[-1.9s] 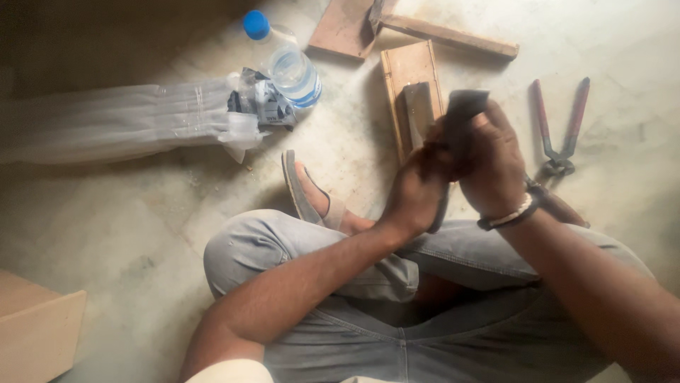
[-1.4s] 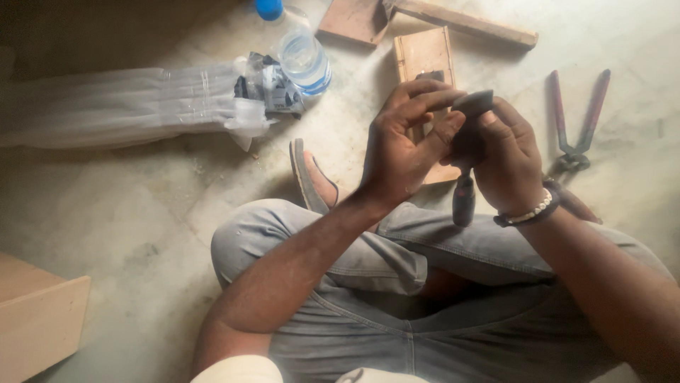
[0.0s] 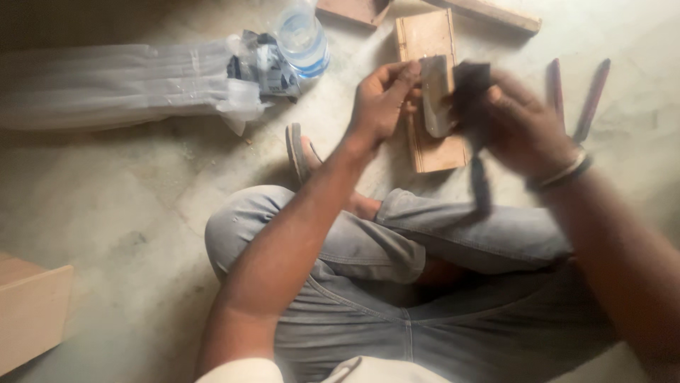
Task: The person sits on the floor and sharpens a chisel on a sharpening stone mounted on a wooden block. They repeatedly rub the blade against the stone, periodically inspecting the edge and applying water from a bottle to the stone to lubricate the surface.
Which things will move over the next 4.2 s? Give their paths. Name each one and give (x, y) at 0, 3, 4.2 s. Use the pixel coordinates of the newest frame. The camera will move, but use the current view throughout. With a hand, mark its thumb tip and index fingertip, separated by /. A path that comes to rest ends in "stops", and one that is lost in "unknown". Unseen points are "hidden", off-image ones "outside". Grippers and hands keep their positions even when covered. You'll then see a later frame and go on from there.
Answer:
wide chisel with red-capped brown wooden handle: (476, 144) hidden (422, 90)
left hand: (421, 73)/(418, 72) (425, 90)/(408, 91) (423, 89)/(414, 77)

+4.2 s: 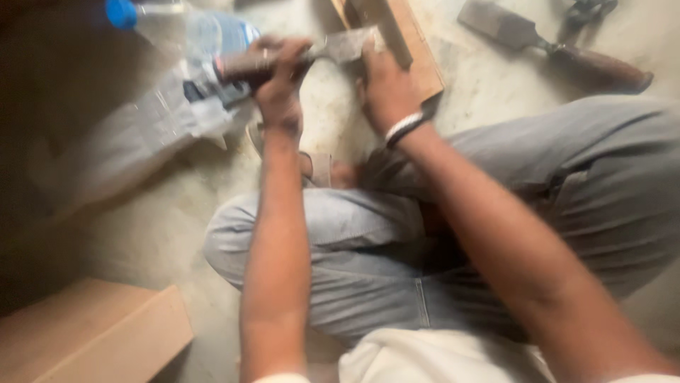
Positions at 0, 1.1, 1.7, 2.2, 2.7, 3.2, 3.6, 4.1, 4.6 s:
wide chisel with red-capped brown wooden handle: (301, 55) (285, 51) (286, 53) (277, 53) (275, 59) (282, 78) (279, 80) (275, 73) (270, 35)
left hand: (295, 57)/(288, 47) (316, 29)/(325, 42) (321, 30)/(340, 46) (315, 22)/(335, 34) (306, 27)/(326, 37) (314, 46)/(331, 56) (314, 47)/(334, 65) (312, 44)/(331, 57) (307, 17)/(326, 47)
right hand: (359, 79)/(366, 43) (365, 78)/(357, 20) (350, 51)/(360, 32) (355, 43)/(361, 36) (366, 69)/outside (373, 82)/outside (374, 81)/outside (369, 78)/(348, 4) (369, 75)/(362, 26)

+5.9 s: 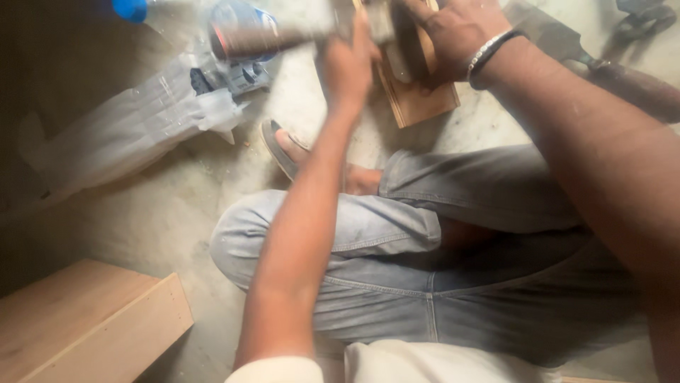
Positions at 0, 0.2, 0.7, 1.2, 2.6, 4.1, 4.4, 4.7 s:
wide chisel with red-capped brown wooden handle: (310, 34) (314, 51) (306, 7) outside hidden (297, 66) (353, 73) (359, 81)
left hand: (363, 16)/(374, 55) (367, 34)/(380, 71) outside/(370, 36) outside/(373, 10) (370, 40)/(376, 61) (343, 30)/(371, 39) (425, 29)/(446, 43) (444, 34)/(452, 42)
right hand: (422, 89)/(411, 3) (421, 81)/outside (422, 81)/(415, 12) (427, 86)/outside (423, 81)/outside (474, 86)/(464, 39) (498, 63)/(478, 39) (513, 51)/(493, 30)

